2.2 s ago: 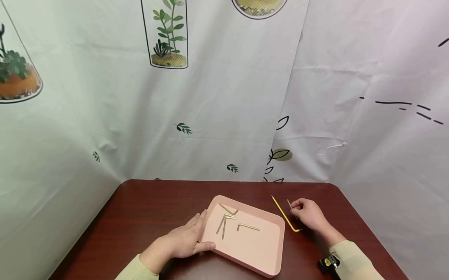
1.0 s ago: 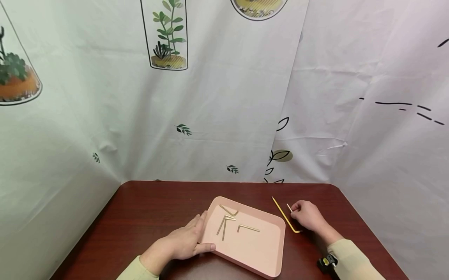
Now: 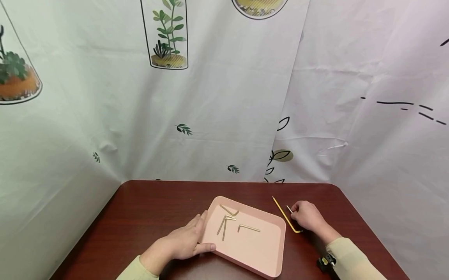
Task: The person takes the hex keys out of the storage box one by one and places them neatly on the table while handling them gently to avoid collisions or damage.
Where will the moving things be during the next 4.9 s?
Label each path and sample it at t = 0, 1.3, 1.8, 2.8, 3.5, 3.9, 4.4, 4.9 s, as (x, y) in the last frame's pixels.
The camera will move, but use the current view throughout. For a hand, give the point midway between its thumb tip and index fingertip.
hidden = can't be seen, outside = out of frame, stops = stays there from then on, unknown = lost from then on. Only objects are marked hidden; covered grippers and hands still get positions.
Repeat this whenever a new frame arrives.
right hand: (293, 217) (292, 218) (291, 215) (283, 210) (267, 212) (261, 215) (255, 218) (251, 226)

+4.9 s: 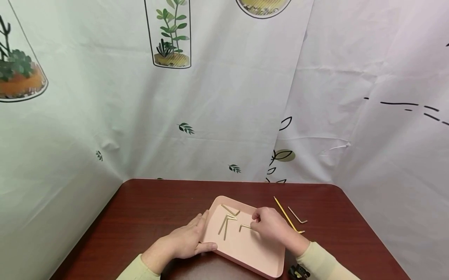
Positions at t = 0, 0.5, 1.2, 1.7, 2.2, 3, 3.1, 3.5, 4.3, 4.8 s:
right hand: (253, 226) (252, 230) (249, 230) (247, 232) (243, 233) (250, 233) (250, 233) (253, 234) (251, 235) (250, 233)

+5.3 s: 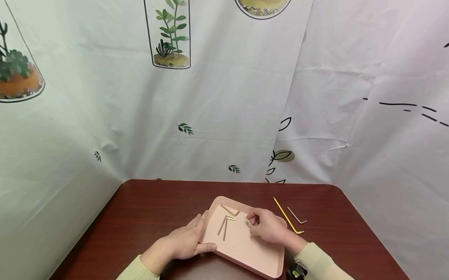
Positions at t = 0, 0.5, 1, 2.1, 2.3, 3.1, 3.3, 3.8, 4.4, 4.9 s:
small brass hex key: (249, 222) (251, 217) (252, 213) (260, 209) (261, 208) (270, 204) (273, 204) (281, 203) (287, 201) (293, 202)
right hand: (249, 230) (250, 223) (251, 219) (259, 214) (261, 213) (270, 210) (273, 210) (281, 208) (287, 206) (292, 207)

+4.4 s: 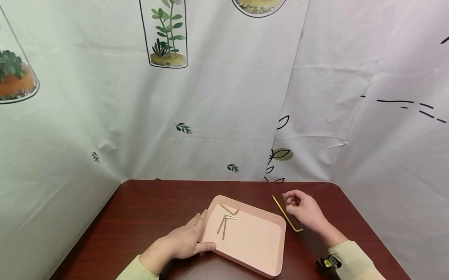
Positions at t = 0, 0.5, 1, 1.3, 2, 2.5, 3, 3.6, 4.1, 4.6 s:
small brass hex key: (286, 200) (291, 201) (296, 200) (297, 200) (296, 204) (295, 206) stops
right hand: (285, 205) (291, 205) (295, 205) (296, 205) (296, 209) stops

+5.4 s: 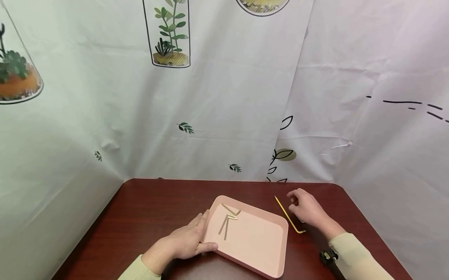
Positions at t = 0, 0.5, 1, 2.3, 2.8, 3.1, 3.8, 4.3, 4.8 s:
right hand: (289, 204) (277, 204) (266, 205) (239, 216) (236, 220) (234, 223) (229, 226) (228, 228) (226, 229)

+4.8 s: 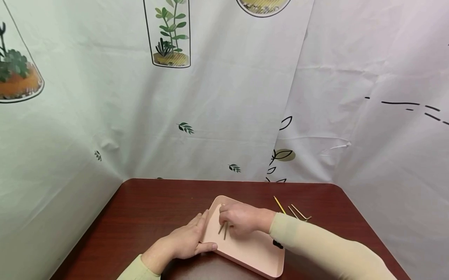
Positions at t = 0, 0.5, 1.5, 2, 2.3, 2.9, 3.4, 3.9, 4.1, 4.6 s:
small brass hex key: (226, 231) (226, 232) (227, 233) (226, 232) (226, 231) (225, 231) (226, 231) (228, 227) (228, 222) (232, 212)
right hand: (225, 229) (225, 231) (223, 234) (225, 233) (225, 232) (225, 234) (228, 235) (229, 232) (228, 227) (232, 216)

